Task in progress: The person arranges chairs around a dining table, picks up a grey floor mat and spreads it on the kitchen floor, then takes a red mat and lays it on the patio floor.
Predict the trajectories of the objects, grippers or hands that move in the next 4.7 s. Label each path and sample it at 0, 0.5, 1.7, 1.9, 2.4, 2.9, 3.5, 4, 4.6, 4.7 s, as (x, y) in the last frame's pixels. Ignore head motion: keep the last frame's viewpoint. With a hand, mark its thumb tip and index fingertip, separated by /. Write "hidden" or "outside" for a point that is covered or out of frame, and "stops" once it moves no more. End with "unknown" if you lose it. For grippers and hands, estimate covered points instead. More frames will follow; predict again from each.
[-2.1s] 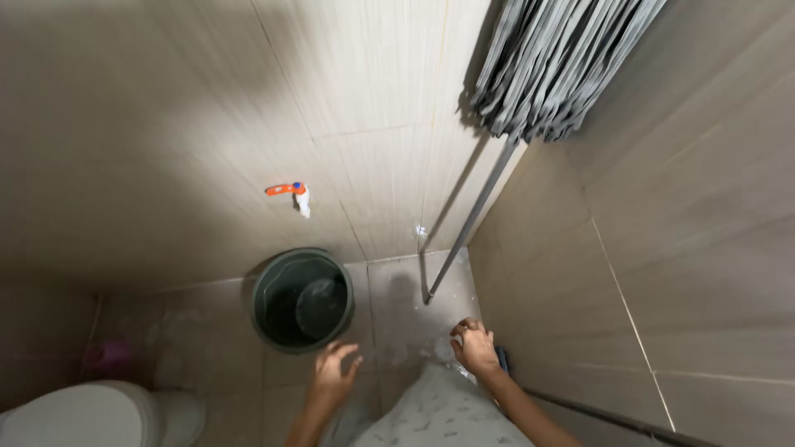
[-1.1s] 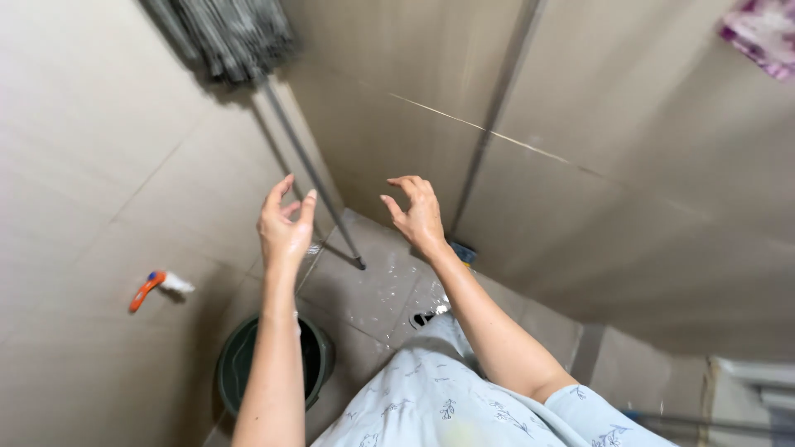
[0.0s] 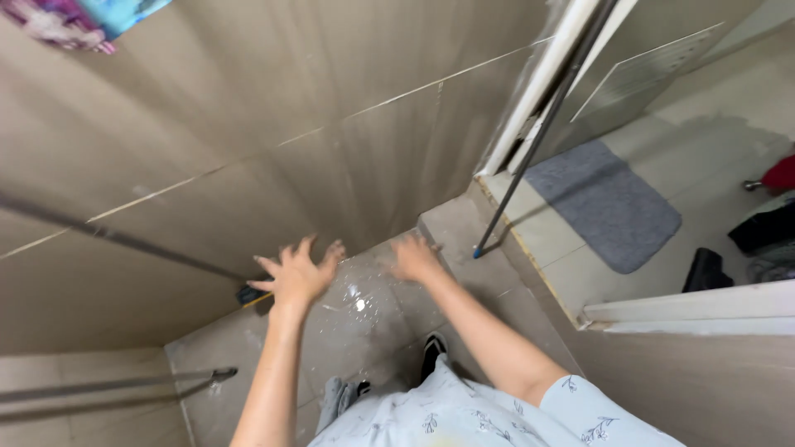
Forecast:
left hand: (349, 263)/(322, 249) (464, 218)/(450, 202) (641, 110)/(646, 89) (656, 98)/(663, 77) outside outside outside outside outside outside
right hand: (415, 267)/(410, 259) (506, 260)/(506, 249) (654, 183)/(658, 176) (664, 171)/(667, 165) (704, 110)/(706, 106) (756, 114)/(759, 110) (775, 98)/(779, 94) (785, 83)/(787, 79) outside outside

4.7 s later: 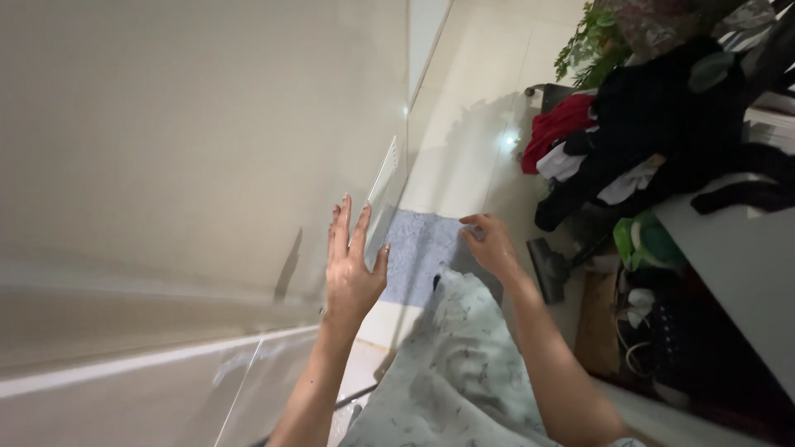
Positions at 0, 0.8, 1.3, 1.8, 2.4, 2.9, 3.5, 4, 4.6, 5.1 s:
left hand: (385, 245)/(365, 206) (499, 11)/outside (466, 31)/(462, 7) (478, 28)/(470, 10) outside outside outside outside outside outside
right hand: (464, 229)/(463, 219) (549, 103)/(549, 94) (524, 100)/(523, 94) (534, 70)/(532, 64) outside outside outside outside outside outside

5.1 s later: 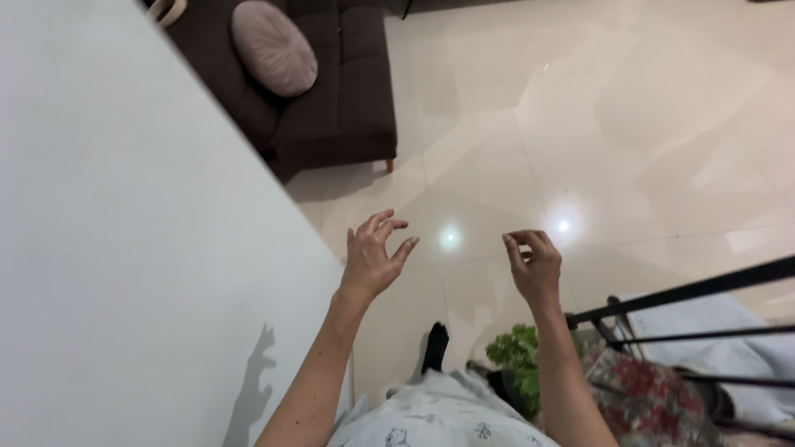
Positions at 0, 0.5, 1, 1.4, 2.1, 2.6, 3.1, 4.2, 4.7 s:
left hand: (416, 243)/(405, 230) (498, 132)/(487, 124) (570, 57)/(564, 53) (671, 8)/(666, 5) outside outside outside outside outside
right hand: (507, 234)/(509, 236) (569, 140)/(568, 144) (661, 74)/(660, 78) (728, 53)/(725, 58) outside outside outside outside outside

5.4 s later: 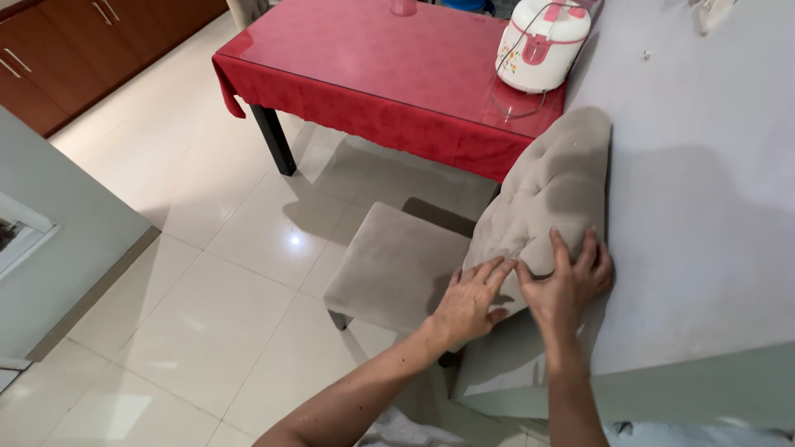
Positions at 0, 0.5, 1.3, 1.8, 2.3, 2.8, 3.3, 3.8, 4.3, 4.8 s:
beige upholstered dining chair: (497, 230) (480, 234) (415, 233) (416, 224) (373, 208) (352, 175) (355, 143) (357, 128) (363, 118) (377, 124)
left hand: (503, 317)/(511, 255) (536, 308)/(506, 240) (407, 297)/(351, 214) (381, 227)/(348, 189) (272, 159)/(248, 124) (249, 88)/(224, 77) (254, 35)/(242, 31) (260, 15)/(251, 14) (266, 2)/(258, 4) (278, 6)/(263, 5)
right hand: (520, 261)/(550, 233) (482, 251)/(511, 233) (468, 132)/(488, 121) (465, 131)/(477, 129) (406, 125)/(427, 139) (378, 95)/(394, 104) (375, 62)/(388, 71) (367, 45)/(380, 54) (366, 31)/(379, 42) (380, 29)/(394, 37)

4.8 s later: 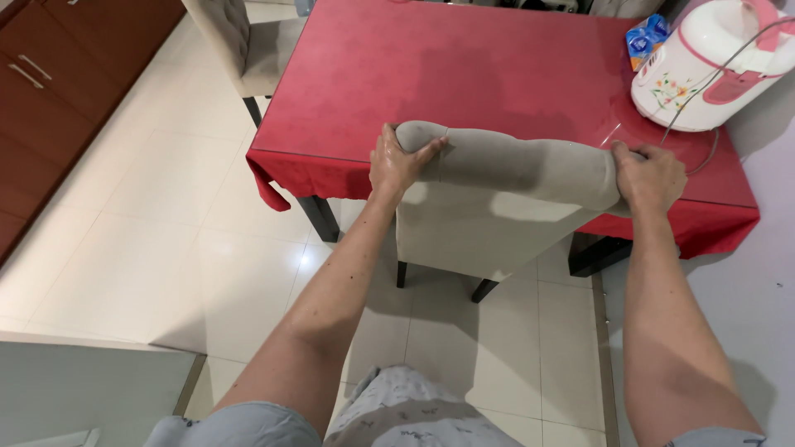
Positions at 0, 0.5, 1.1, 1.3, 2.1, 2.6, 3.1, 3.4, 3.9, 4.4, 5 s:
beige upholstered dining chair: (491, 201) (505, 195) (517, 198) (250, 51) stops
left hand: (449, 142)/(396, 128) (455, 140)/(403, 121) (355, 173)/(317, 132) (298, 193)/(268, 158) (164, 123)/(142, 107) (113, 76)/(109, 79) (55, 35)/(58, 39) outside outside outside outside
right hand: (618, 145)/(632, 150) (628, 138)/(644, 141) (389, 124)/(403, 119) (317, 151)/(330, 143) (206, 101)/(215, 95) (169, 65)/(173, 57) (132, 35)/(138, 28) (102, 7)/outside outside outside outside

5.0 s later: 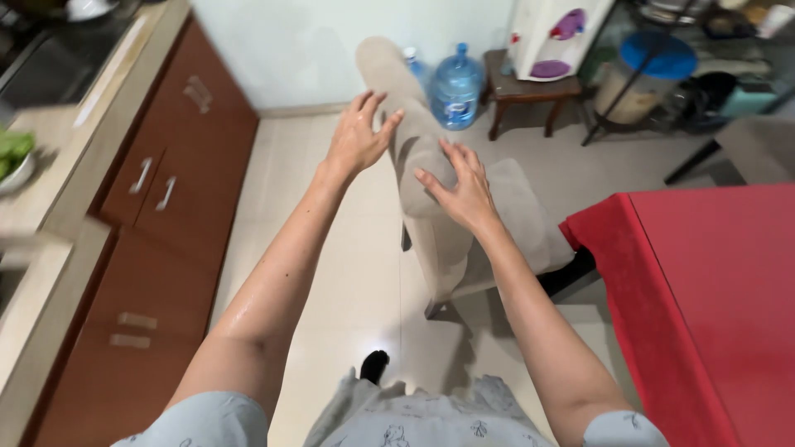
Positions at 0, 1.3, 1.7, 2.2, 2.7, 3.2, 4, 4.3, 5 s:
beige upholstered dining chair: (450, 205) (395, 193) (356, 229) (334, 252) (312, 235) (321, 251) (414, 299) (458, 313) (550, 311)
left hand: (399, 117)/(380, 95) (376, 67)/(365, 44) (375, 96)/(369, 68) (379, 132)/(395, 110) (381, 150)/(408, 121) (329, 197)/(403, 147) (418, 250)/(479, 193) (461, 260)/(521, 200) (561, 252)/(611, 189)
right hand: (418, 177)/(443, 141) (434, 217)/(425, 211) (390, 291)/(385, 269) (354, 385)/(365, 339) (297, 265)/(316, 302) (349, 340)/(356, 371) (513, 427)/outside (589, 442)/outside (724, 435)/outside

